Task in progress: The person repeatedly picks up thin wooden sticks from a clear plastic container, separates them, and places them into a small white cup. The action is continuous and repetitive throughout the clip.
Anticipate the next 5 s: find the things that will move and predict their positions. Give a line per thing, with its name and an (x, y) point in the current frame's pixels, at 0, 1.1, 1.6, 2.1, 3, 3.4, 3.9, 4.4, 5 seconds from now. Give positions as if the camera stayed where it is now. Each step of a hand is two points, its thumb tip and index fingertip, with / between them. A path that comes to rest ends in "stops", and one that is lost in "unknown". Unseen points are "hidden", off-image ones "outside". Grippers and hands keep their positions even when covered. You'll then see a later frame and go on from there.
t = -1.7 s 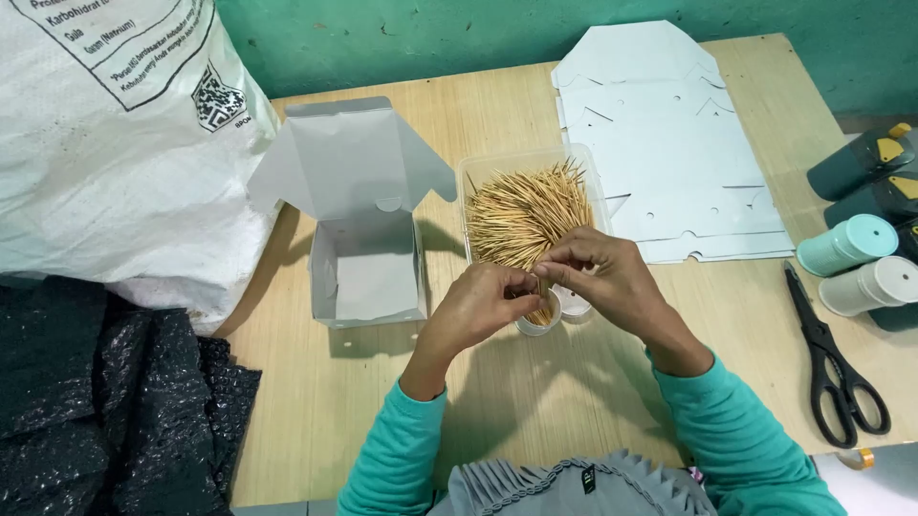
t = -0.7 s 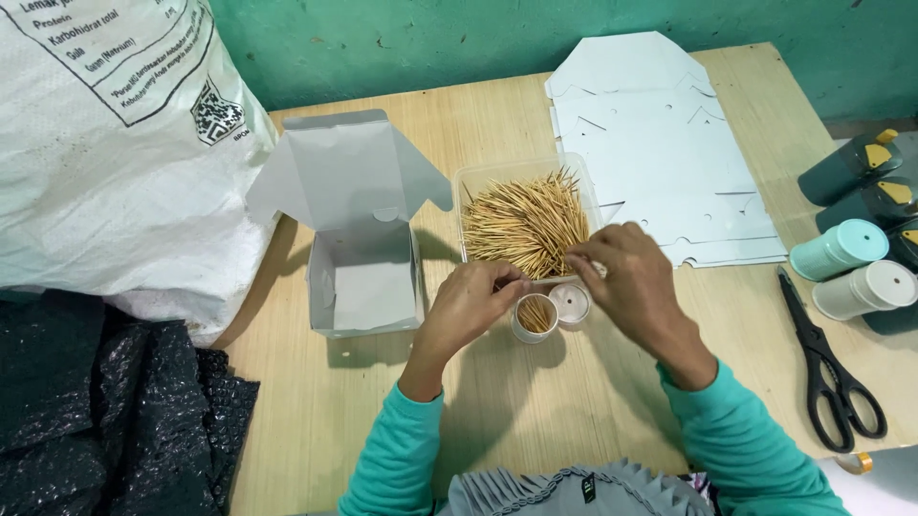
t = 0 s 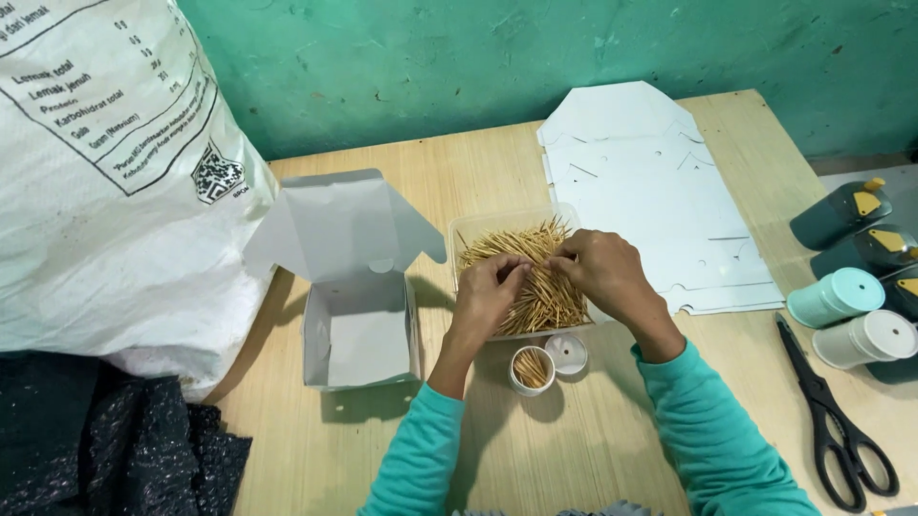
small bunch of wooden toothpicks: (536, 265) (532, 273) (539, 271) (547, 274) (544, 279) (539, 287) (527, 307) (524, 350) (517, 366)
left hand: (524, 267)/(531, 264) (536, 274)/(539, 271) (533, 272)/(537, 270) (546, 276)/(552, 276) (545, 283)/(549, 276) (539, 280)/(539, 282) (548, 322)/(546, 318) (534, 357)/(537, 347) (513, 376)/(519, 361)
right hand: (555, 261)/(554, 266) (545, 261)/(547, 264) (550, 234)/(548, 236) (544, 240)/(542, 245) (536, 265)/(535, 263) (542, 328)/(539, 260) (531, 345)/(533, 279) (522, 343)/(522, 340) (527, 376)/(523, 364)

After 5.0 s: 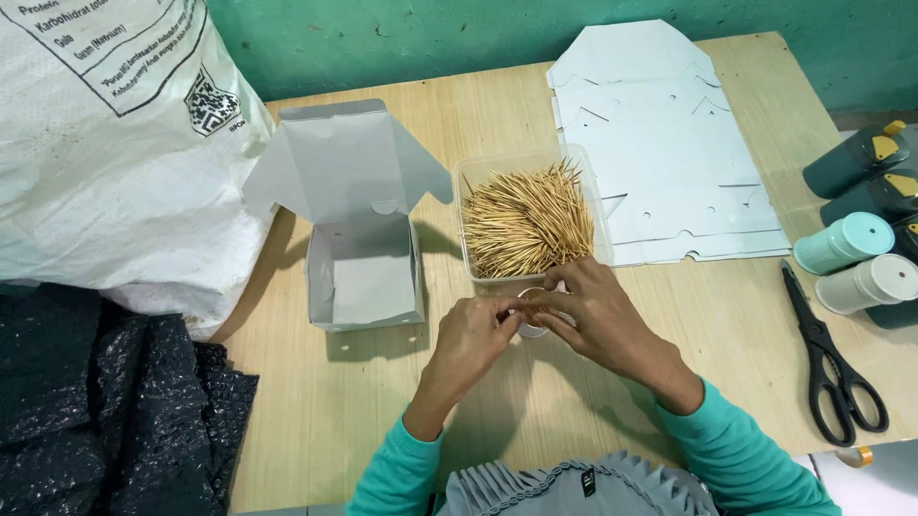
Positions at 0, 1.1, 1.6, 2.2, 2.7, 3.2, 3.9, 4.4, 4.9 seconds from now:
small bunch of wooden toothpicks: hidden (504, 224) (512, 231) (500, 232) (507, 233) (513, 231) (515, 233) (522, 234) (526, 243)
left hand: (520, 317)/(527, 303) (494, 235)/(503, 222) (515, 242)/(516, 234) (501, 240)/(508, 230) (515, 241)/(519, 229) (519, 239)/(520, 233) (521, 243)/(521, 240) (529, 247)/(527, 242) (535, 252)/(534, 245)
right hand: (535, 318)/(530, 307) (512, 219)/(515, 214) (512, 208)/(502, 208) (517, 233)/(518, 227) (526, 208)/(524, 203) (529, 205)/(522, 197) (539, 200)/(539, 200) (533, 214)/(531, 213) (522, 222)/(522, 212)

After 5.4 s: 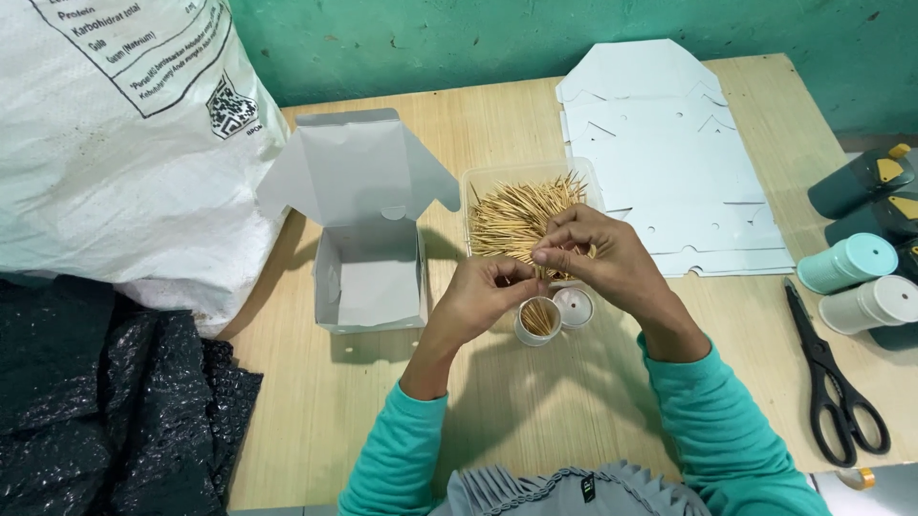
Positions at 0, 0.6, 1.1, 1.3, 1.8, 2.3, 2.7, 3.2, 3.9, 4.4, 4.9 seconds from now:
small bunch of wooden toothpicks: (541, 275) (532, 312) hidden hidden hidden hidden hidden hidden hidden hidden hidden
small bunch of wooden toothpicks: hidden hidden hidden hidden (519, 247) (488, 245) (486, 242) (505, 242) (529, 242) (484, 238) (486, 239)
left hand: (550, 286)/(547, 281) (524, 315)/(529, 311) (501, 251)/(513, 242) (492, 249)/(507, 239) (524, 256)/(525, 244) (488, 244)/(493, 238) (485, 241)/(491, 231) (505, 243)/(508, 234) (529, 252)/(532, 244) (485, 235)/(489, 232) (489, 236)/(492, 237)
right hand: (537, 259)/(534, 250) (537, 316)/(541, 313) (534, 268)/(537, 264) (522, 270)/(525, 265) (523, 230)/(522, 230) (505, 265)/(506, 258) (515, 239)/(516, 236) (531, 218)/(529, 215) (530, 218)/(526, 217) (513, 252)/(509, 249) (505, 273)/(501, 267)

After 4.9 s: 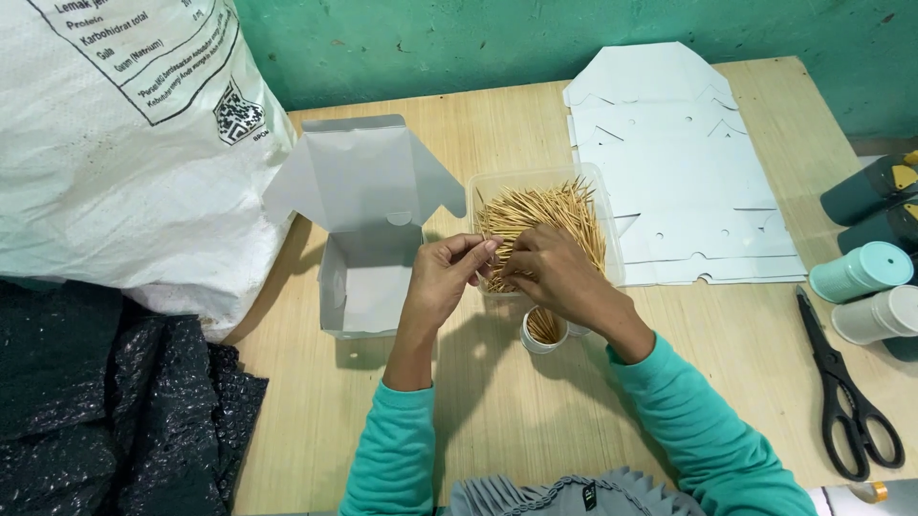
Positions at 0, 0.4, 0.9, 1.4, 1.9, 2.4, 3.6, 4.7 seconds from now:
small bunch of wooden toothpicks: (491, 247) (506, 249) (534, 253) (532, 255) (538, 264) (551, 309) hidden hidden
left hand: (493, 244)/(497, 244) (510, 251)/(513, 248) (534, 267)/(538, 259) (536, 267)/(543, 262) (539, 274)/(545, 271) (554, 326)/(553, 322) (478, 263)/(481, 231) (526, 256)/(527, 247)
right hand: (510, 280)/(506, 275) (537, 227)/(531, 223) (538, 224)/(535, 216) (532, 229)/(528, 207) (533, 246)/(528, 226) (547, 296)/(544, 288) (504, 275)/(511, 271) (518, 223)/(518, 221)

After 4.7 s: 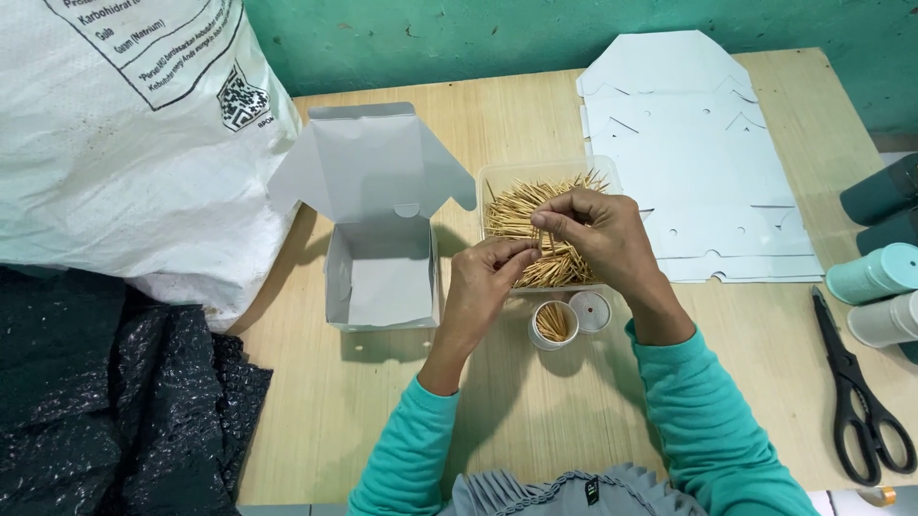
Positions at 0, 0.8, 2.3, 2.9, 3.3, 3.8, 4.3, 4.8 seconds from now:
small bunch of wooden toothpicks: (538, 239) (537, 239) (565, 310) hidden hidden hidden hidden hidden
small bunch of wooden toothpicks: hidden hidden hidden hidden hidden (554, 185) (558, 210) (537, 205)
left hand: (539, 253)/(541, 243) (542, 255)/(542, 245) (561, 321)/(564, 317) (530, 269)/(536, 269) (524, 213)/(532, 204) (549, 218)/(547, 208) (561, 231)/(560, 226) (531, 209)/(532, 205)
right hand: (533, 219)/(532, 217) (542, 212)/(535, 194) (566, 298)/(562, 291) (568, 291)/(569, 286) (546, 207)/(553, 203) (557, 191)/(557, 189) (556, 186)/(554, 188) (542, 205)/(541, 207)

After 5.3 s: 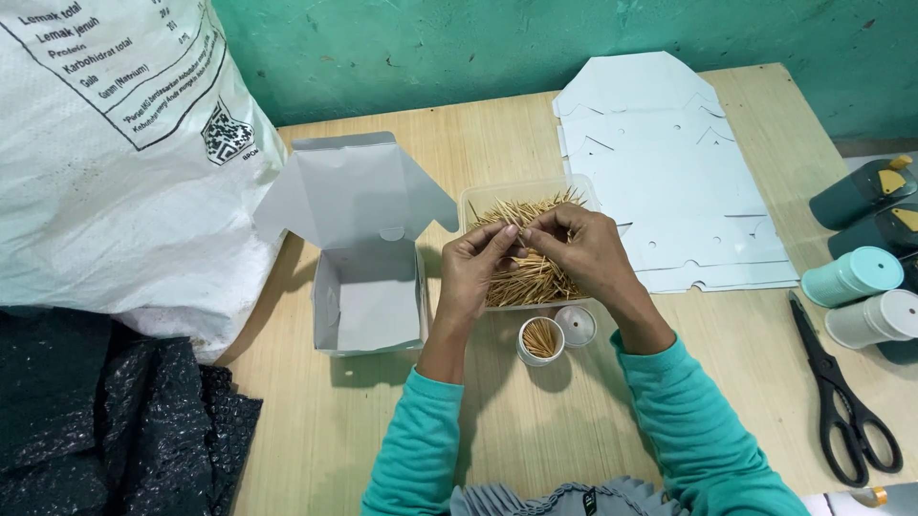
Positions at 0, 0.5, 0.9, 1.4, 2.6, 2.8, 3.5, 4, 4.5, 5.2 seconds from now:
small bunch of wooden toothpicks: (516, 231) (520, 236) (515, 238) (504, 233) (515, 234) (512, 232) (535, 245) (536, 273) (547, 329) hidden
left hand: (514, 230)/(516, 223) (520, 234)/(517, 231) (516, 237)/(515, 235) (504, 233)/(505, 231) (519, 236)/(516, 236) (522, 242)/(517, 243) (544, 257)/(544, 251) (548, 284)/(548, 278) (546, 339)/(547, 330) (513, 316)/(521, 309)
right hand: (528, 233)/(529, 235) (535, 241)/(529, 237) (548, 268)/(537, 261) (555, 251)/(561, 251) (516, 254)/(514, 214) (516, 262)/(515, 205) (537, 235)/(527, 203) (541, 262)/(531, 246) (546, 311)/(548, 312) (547, 303)/(554, 301)

